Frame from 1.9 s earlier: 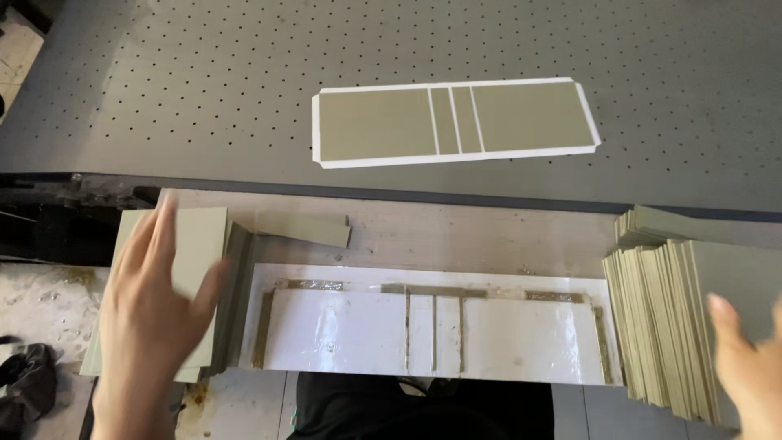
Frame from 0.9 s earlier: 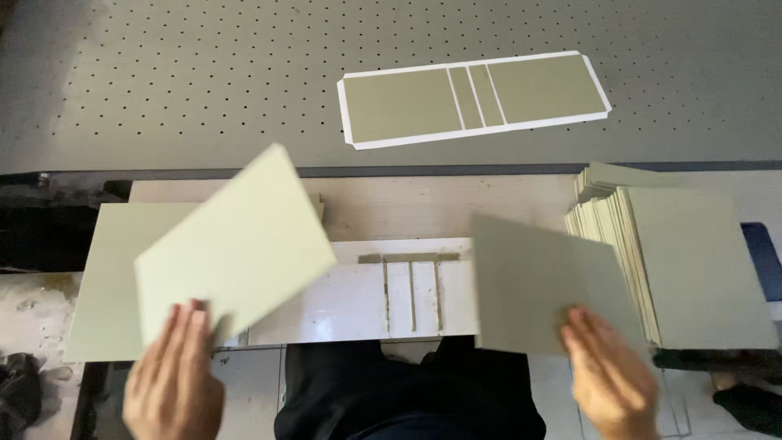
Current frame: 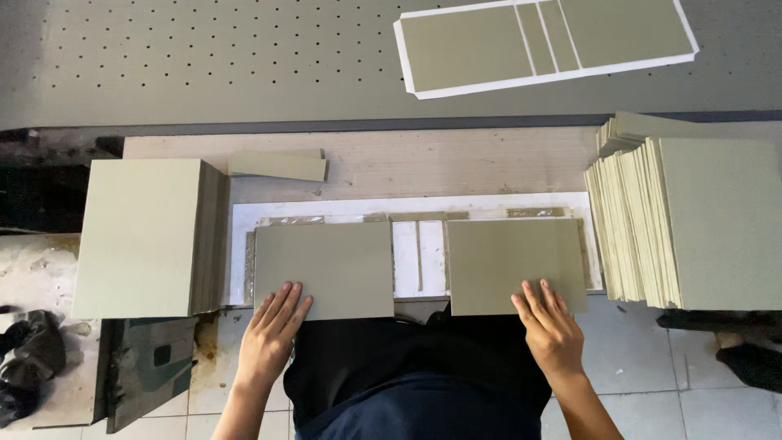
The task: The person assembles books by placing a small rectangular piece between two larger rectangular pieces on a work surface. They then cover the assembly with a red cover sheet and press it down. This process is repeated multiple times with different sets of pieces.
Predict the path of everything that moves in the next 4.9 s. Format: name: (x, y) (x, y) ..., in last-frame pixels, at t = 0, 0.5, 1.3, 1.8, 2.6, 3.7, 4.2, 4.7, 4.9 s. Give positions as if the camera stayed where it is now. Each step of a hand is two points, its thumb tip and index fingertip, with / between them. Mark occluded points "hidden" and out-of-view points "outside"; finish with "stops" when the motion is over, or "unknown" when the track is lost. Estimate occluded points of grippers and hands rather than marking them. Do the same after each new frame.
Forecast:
narrow grey cardboard strip: (277, 165) (277, 165) (277, 165) (271, 167) (439, 270) (431, 264) stops
narrow grey cardboard strip: hidden hidden hidden hidden (276, 160) (276, 160) (278, 158) (409, 257) (430, 270)
left hand: (281, 318)/(310, 298) (276, 323)/(308, 298) (378, 279)/(358, 245) (301, 268)/(290, 244) (402, 284)/(411, 268) (426, 256)/(431, 242) (298, 186)/(311, 178) (398, 317)/(410, 310) (393, 308)/(404, 303)
right hand: (533, 302)/(514, 298) (530, 302)/(511, 294) (451, 287)/(450, 254) (314, 195)/(302, 175) (455, 304)/(452, 287) (446, 295)/(438, 280) (475, 287)/(493, 243) (433, 287)/(429, 272) (436, 300)/(443, 269)

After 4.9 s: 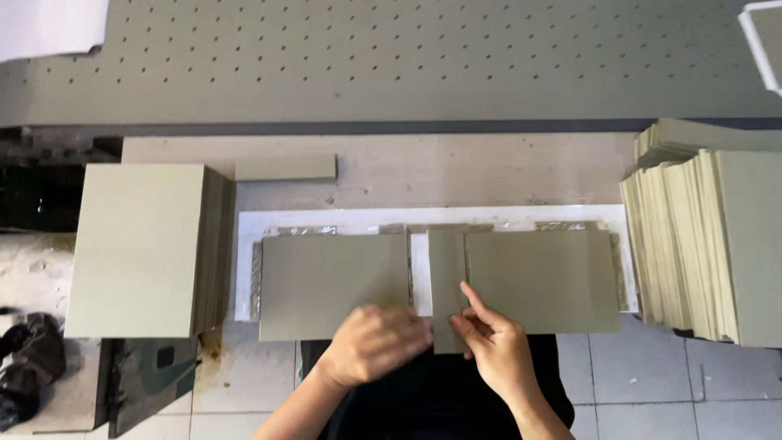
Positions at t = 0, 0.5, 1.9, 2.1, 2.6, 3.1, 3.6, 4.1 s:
narrow grey cardboard strip: (448, 291) (421, 287) stops
red cover sheet with white back: (43, 24) (43, 24) (43, 24) (43, 24) (43, 24) (43, 24) (43, 24) outside
left hand: (410, 339)/(423, 335) (399, 281)/(412, 262) (428, 272)/(423, 254) (411, 272)/(401, 239) (379, 288)/(350, 251) (381, 286)/(351, 249) (376, 275)/(337, 240) (378, 273)/(337, 242)
right hand: (454, 323)/(461, 288) (426, 315)/(425, 292) (461, 288)/(449, 259) (472, 284)/(465, 245) (479, 285)/(491, 260) (476, 283)/(494, 253) (420, 175)/(424, 141) (384, 41)/(364, 9)

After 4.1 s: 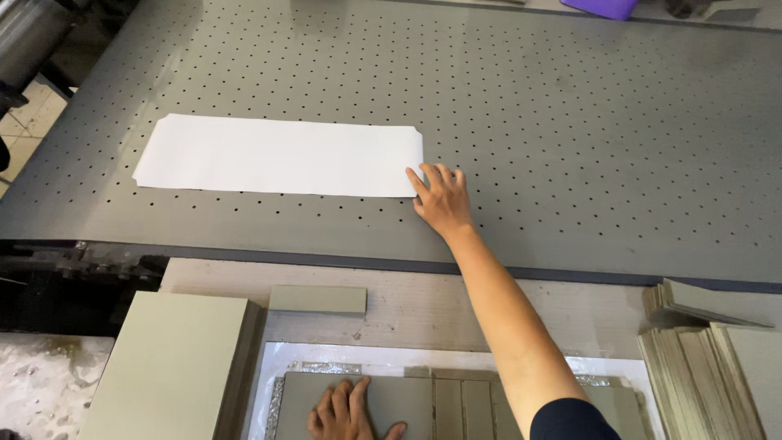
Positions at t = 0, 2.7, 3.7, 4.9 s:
red cover sheet with white back: (281, 155) outside outside outside
left hand: (407, 421)/(363, 379) (251, 376)/(254, 358) (269, 395)/(280, 366) (278, 403)/(294, 371)
right hand: (421, 193)/(409, 171) outside (652, 436)/(629, 390) (657, 422)/(640, 394)

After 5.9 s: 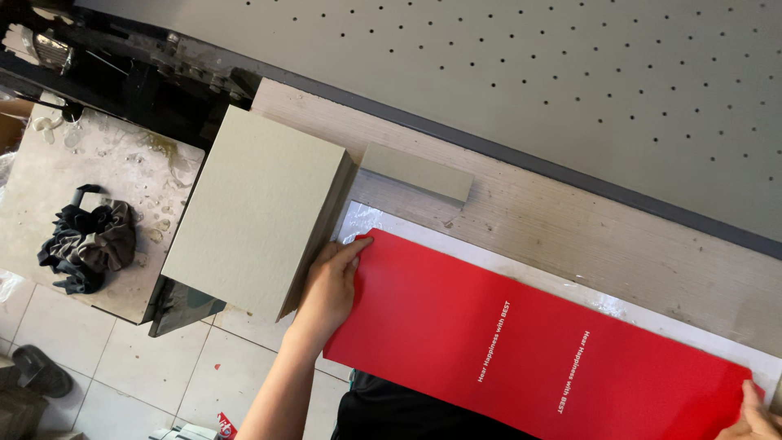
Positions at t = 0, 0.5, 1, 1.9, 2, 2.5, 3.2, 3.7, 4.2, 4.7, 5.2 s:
red cover sheet with white back: (533, 356) (535, 354) (533, 356) (539, 366) (546, 363) (543, 370) (542, 358) (538, 357) (539, 354) (555, 375) outside
left hand: (352, 260)/(369, 240) (354, 261)/(372, 243) (352, 261)/(369, 240) (495, 296)/(485, 248) (456, 281)/(432, 229) (453, 292)/(451, 241) (415, 305)/(405, 258) (399, 297)/(388, 252) (400, 309)/(394, 265) (343, 336)/(353, 331) outside

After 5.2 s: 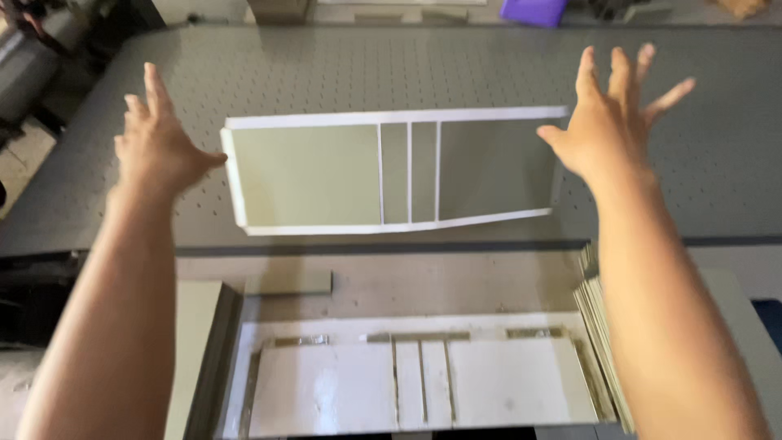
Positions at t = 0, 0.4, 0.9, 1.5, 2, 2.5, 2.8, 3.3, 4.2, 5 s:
large grey cardboard panel: (305, 175) (441, 211) stops
large grey cardboard panel: (499, 169) (511, 236) (511, 236) (511, 236) (511, 236) (511, 236) (511, 236) (511, 236) hidden hidden
narrow grey cardboard strip: (424, 171) (507, 207) stops
narrow grey cardboard strip: (395, 172) (490, 209) stops
red cover sheet with white back: (398, 171) (499, 208) stops
large grey cardboard panel: (193, 354) (154, 352) (160, 330) (322, 408) (321, 411) (324, 405) stops
large grey cardboard panel: (713, 349) (711, 348) (690, 346) (526, 398) (520, 396) stops
narrow grey cardboard strip: (287, 282) (287, 282) (287, 282) (287, 282) (287, 282) (287, 282) (287, 282) (287, 282) (282, 290) (436, 404)
left hand: (235, 159)/(159, 74) (229, 375)/(181, 336) (130, 394)/(139, 351) outside/(329, 439) outside outside/(332, 437) outside/(330, 433) outside/(325, 421) outside (416, 411)/(431, 390)
right hand: (540, 134)/(593, 57) (627, 351)/(671, 330) (683, 416)/(673, 386) outside outside outside/(496, 428) outside/(442, 435) outside/(363, 417) (328, 295)/(310, 292) outside/(453, 426)

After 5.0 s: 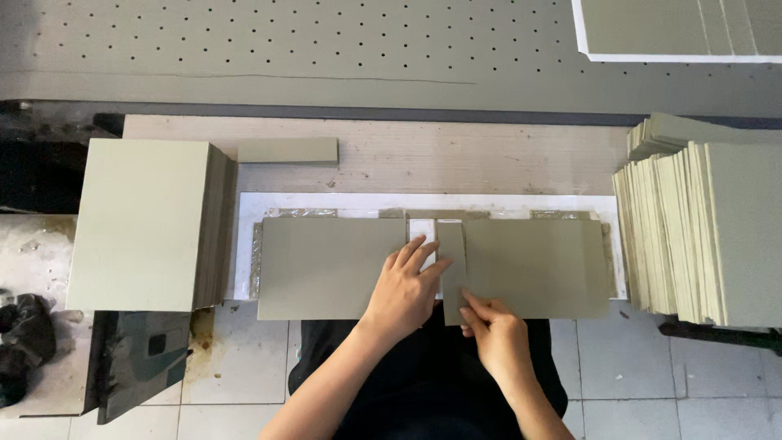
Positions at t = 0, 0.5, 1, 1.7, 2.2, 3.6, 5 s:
narrow grey cardboard strip: (452, 273) (452, 269) (454, 266) (441, 260) stops
narrow grey cardboard strip: (288, 149) (288, 149) (288, 149) (279, 148) (429, 192) (422, 268) (423, 268)
left hand: (430, 279)/(447, 259) (447, 266)/(453, 244) (449, 269)/(456, 240) (313, 326)/(322, 317) (345, 300)/(358, 293) (424, 275)/(427, 247) (421, 270)/(429, 243)
right hand: (466, 311)/(463, 293) (458, 306)/(451, 291) (463, 302)/(465, 277) (331, 160)/(313, 155) (437, 240)/(433, 224) (436, 306)/(428, 287) (464, 283)/(443, 259)

